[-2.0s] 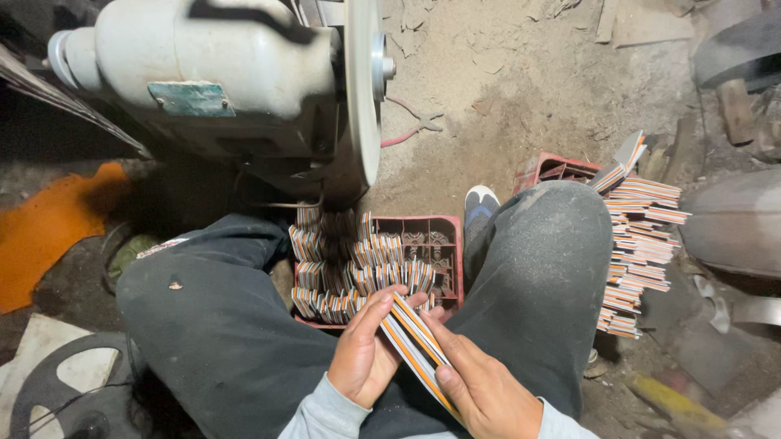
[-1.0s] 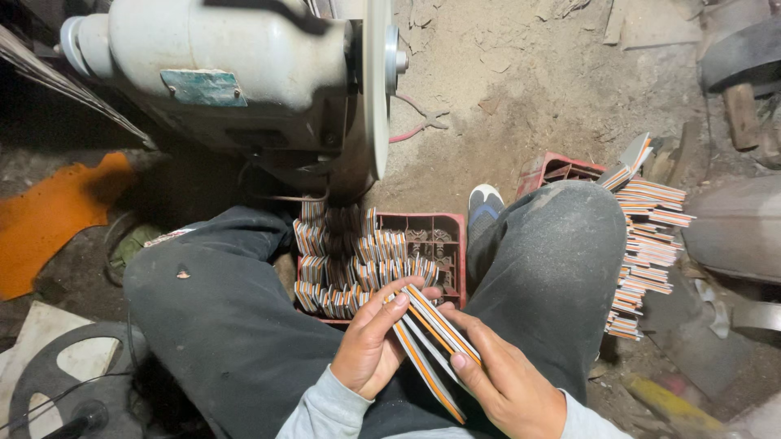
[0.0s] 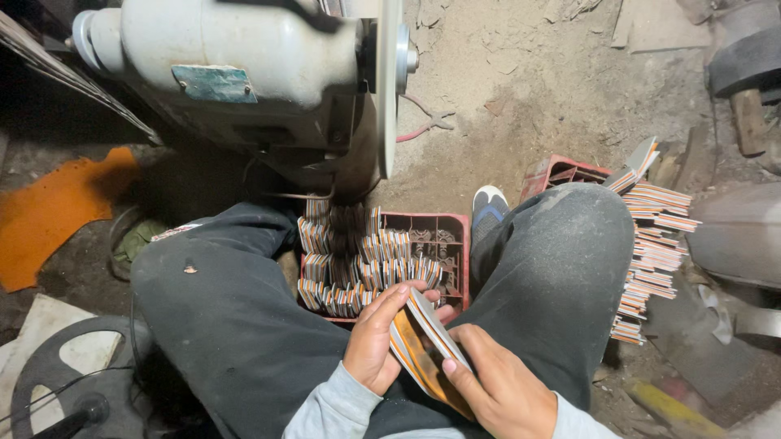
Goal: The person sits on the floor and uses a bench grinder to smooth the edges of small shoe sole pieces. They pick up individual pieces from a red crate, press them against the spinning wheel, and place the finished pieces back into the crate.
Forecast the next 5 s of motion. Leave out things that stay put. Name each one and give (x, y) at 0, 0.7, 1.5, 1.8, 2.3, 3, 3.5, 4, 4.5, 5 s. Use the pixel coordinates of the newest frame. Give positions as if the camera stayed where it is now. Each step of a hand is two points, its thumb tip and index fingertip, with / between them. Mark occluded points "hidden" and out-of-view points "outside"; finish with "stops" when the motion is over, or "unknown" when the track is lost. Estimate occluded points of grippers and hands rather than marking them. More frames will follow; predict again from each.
stack of grey, orange and white sole pieces: (430, 348) (426, 341) (425, 346) (428, 346) (414, 367) (323, 338) (329, 332) (336, 333) (342, 332) (344, 331)
small bundle of striped sole pieces: hidden hidden hidden hidden (439, 341) (596, 210) (571, 218) (573, 222) (579, 226) (573, 228)
left hand: (400, 289)/(423, 285) (392, 282)/(422, 288) (388, 278)/(425, 291) (383, 278)/(426, 286) (389, 295)/(414, 293) (308, 297)/(335, 298) (324, 298)/(344, 296) (333, 300)/(347, 297) (339, 307)/(354, 304) (343, 302)/(356, 299)
right hand: (449, 363)/(448, 344) (435, 391)/(442, 346) (437, 400)/(434, 344) (444, 389)/(437, 348) (459, 375)/(464, 328) (629, 219)/(613, 204) (593, 224)/(588, 210) (575, 218)/(582, 214) (569, 208)/(577, 207) (570, 209)/(577, 206)

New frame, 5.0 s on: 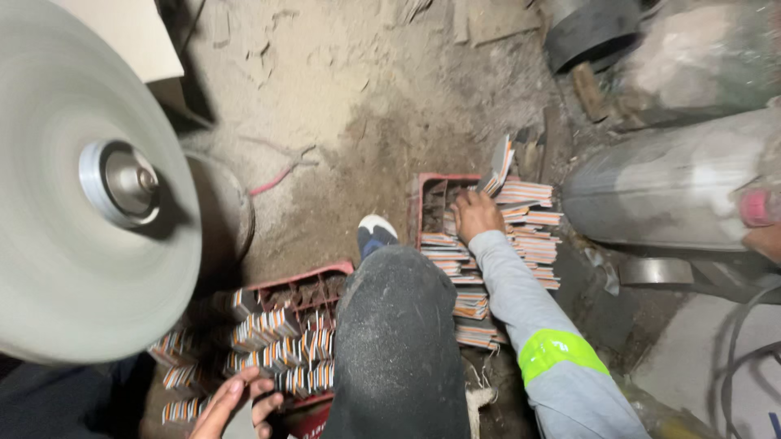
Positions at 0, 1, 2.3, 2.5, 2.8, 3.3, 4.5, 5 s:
stack of grey, orange and white sole pieces: (242, 420) (251, 417) (243, 398) (239, 406) (233, 423) outside outside outside
small stack of grey-topped sole pieces: (497, 167) (497, 167) (505, 141) (505, 131) (469, 136) outside hidden hidden
left hand: (232, 388)/(251, 373) (243, 378)/(263, 363) (238, 366)/(264, 358) (234, 372)/(258, 369) (237, 379)/(252, 387) (194, 419)/(245, 392) (219, 392)/(251, 373) (238, 353)/(268, 340)
right hand: (453, 207)/(459, 200) (514, 208)/(515, 206) (478, 166)/(484, 165) (485, 166)/(486, 164) (510, 172)/(510, 136) outside/(355, 413) outside outside/(356, 412)

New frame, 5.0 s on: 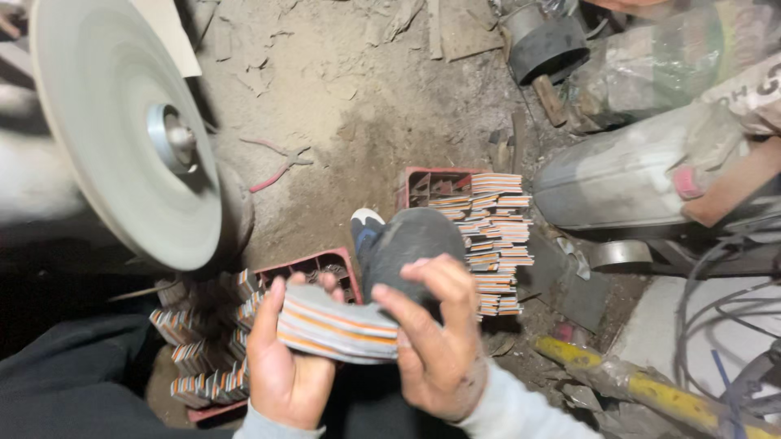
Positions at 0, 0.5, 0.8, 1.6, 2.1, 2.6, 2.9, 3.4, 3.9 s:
stack of grey, orange and white sole pieces: (338, 327) (512, 98) (500, 83) (462, 141) (458, 159) (451, 170) stops
left hand: (273, 280)/(296, 273) (401, 118)/(423, 127) (428, 130)/(415, 134) (419, 138)/(425, 130) (440, 160)/(436, 147) (452, 192)/(454, 173) (255, 369)/(260, 369) (195, 376)/(188, 355) (215, 353)/(206, 329)
right hand: (397, 330)/(385, 288) (495, 209)/(515, 128) (510, 170)/(525, 127) (486, 174)/(469, 158) (486, 187)/(469, 162) (468, 175)/(468, 160) (474, 130)/(478, 106) (289, 321)/(277, 266) (310, 305)/(295, 277)

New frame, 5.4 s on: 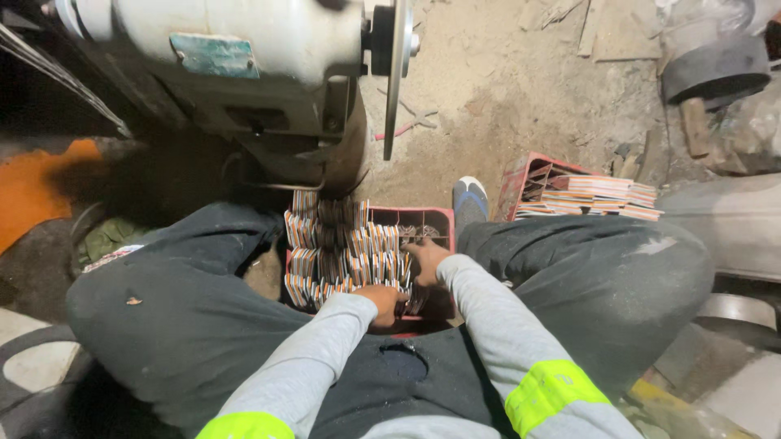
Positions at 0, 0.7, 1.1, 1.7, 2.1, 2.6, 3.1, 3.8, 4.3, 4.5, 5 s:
thick stack of curved sole pieces: hidden hidden hidden (386, 246) (389, 249) (402, 243) (456, 229) (358, 286) (332, 296) (331, 271) (331, 249)
left hand: (383, 316)/(411, 294) (389, 293)/(396, 273) (390, 295)/(398, 272) (382, 274)/(393, 266) (384, 273)/(387, 260) (395, 268)/(390, 247) (433, 258)/(405, 201) (358, 254)/(357, 235) (317, 244)/(325, 240) (312, 221)/(321, 226) (288, 206)/(275, 197)
right hand: (419, 284)/(404, 246) (409, 266)/(403, 243) (403, 276)/(404, 254) (406, 270)/(407, 251) (401, 276)/(403, 248) (415, 248)/(412, 245) (450, 213)/(445, 207) (372, 284)/(395, 228) (338, 360)/(340, 323) (345, 331)/(343, 291) (351, 283)/(356, 266)

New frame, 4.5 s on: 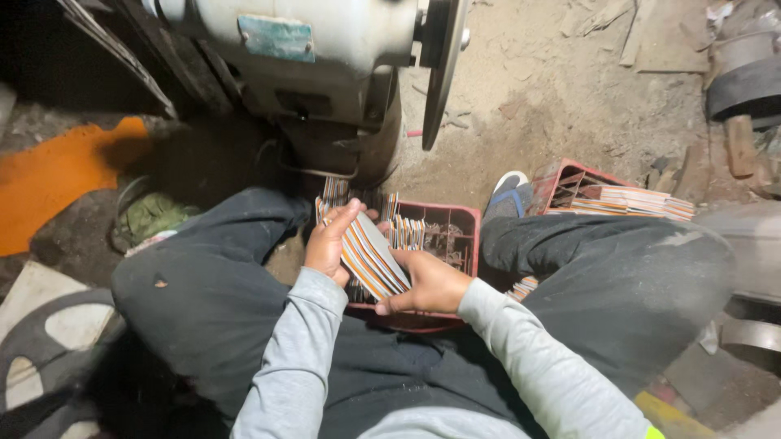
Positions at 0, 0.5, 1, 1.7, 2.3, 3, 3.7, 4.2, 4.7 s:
thick stack of curved sole pieces: (370, 256) (362, 239) (359, 241) (401, 261) stops
single white curved sole piece: hidden (361, 237) (361, 240) (444, 184) (431, 144) (423, 158) (422, 141) (419, 155) (435, 156)
left hand: (352, 209)/(358, 215) (329, 194)/(315, 185) (344, 195)/(330, 184) (429, 269)/(410, 216) (435, 200)/(429, 178) (425, 222)/(422, 197) (425, 189)/(426, 176) (415, 214)/(410, 186) (425, 219)/(423, 188)
right hand: (380, 315)/(378, 278) (378, 274)/(385, 259) (370, 280)/(384, 251) (433, 231)/(435, 224) (445, 150)/(443, 117) (438, 176)/(429, 137) (440, 147)/(432, 101) (430, 174)/(429, 123) (444, 177)/(435, 143)

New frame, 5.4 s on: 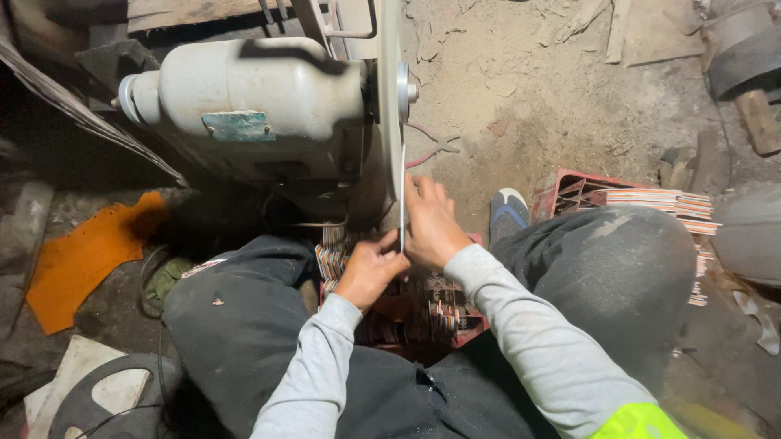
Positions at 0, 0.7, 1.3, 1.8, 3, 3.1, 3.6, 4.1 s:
single white curved sole piece: (403, 199) (405, 180) (410, 240) (427, 243) (410, 218) (408, 221) (404, 192) (408, 223)
left hand: (411, 259)/(414, 235) (413, 222)/(415, 210) (430, 294)/(413, 276) (432, 289)/(405, 226) (422, 262)/(409, 236) (420, 262)/(401, 230) (416, 227)/(420, 213) (424, 266)/(405, 236)
right hand: (403, 232)/(404, 177) (417, 197)/(407, 143) (434, 289)/(410, 237) (457, 224)/(452, 208) (437, 215)/(414, 200) (445, 216)/(425, 207) (426, 183)/(408, 157) (440, 219)/(425, 209)

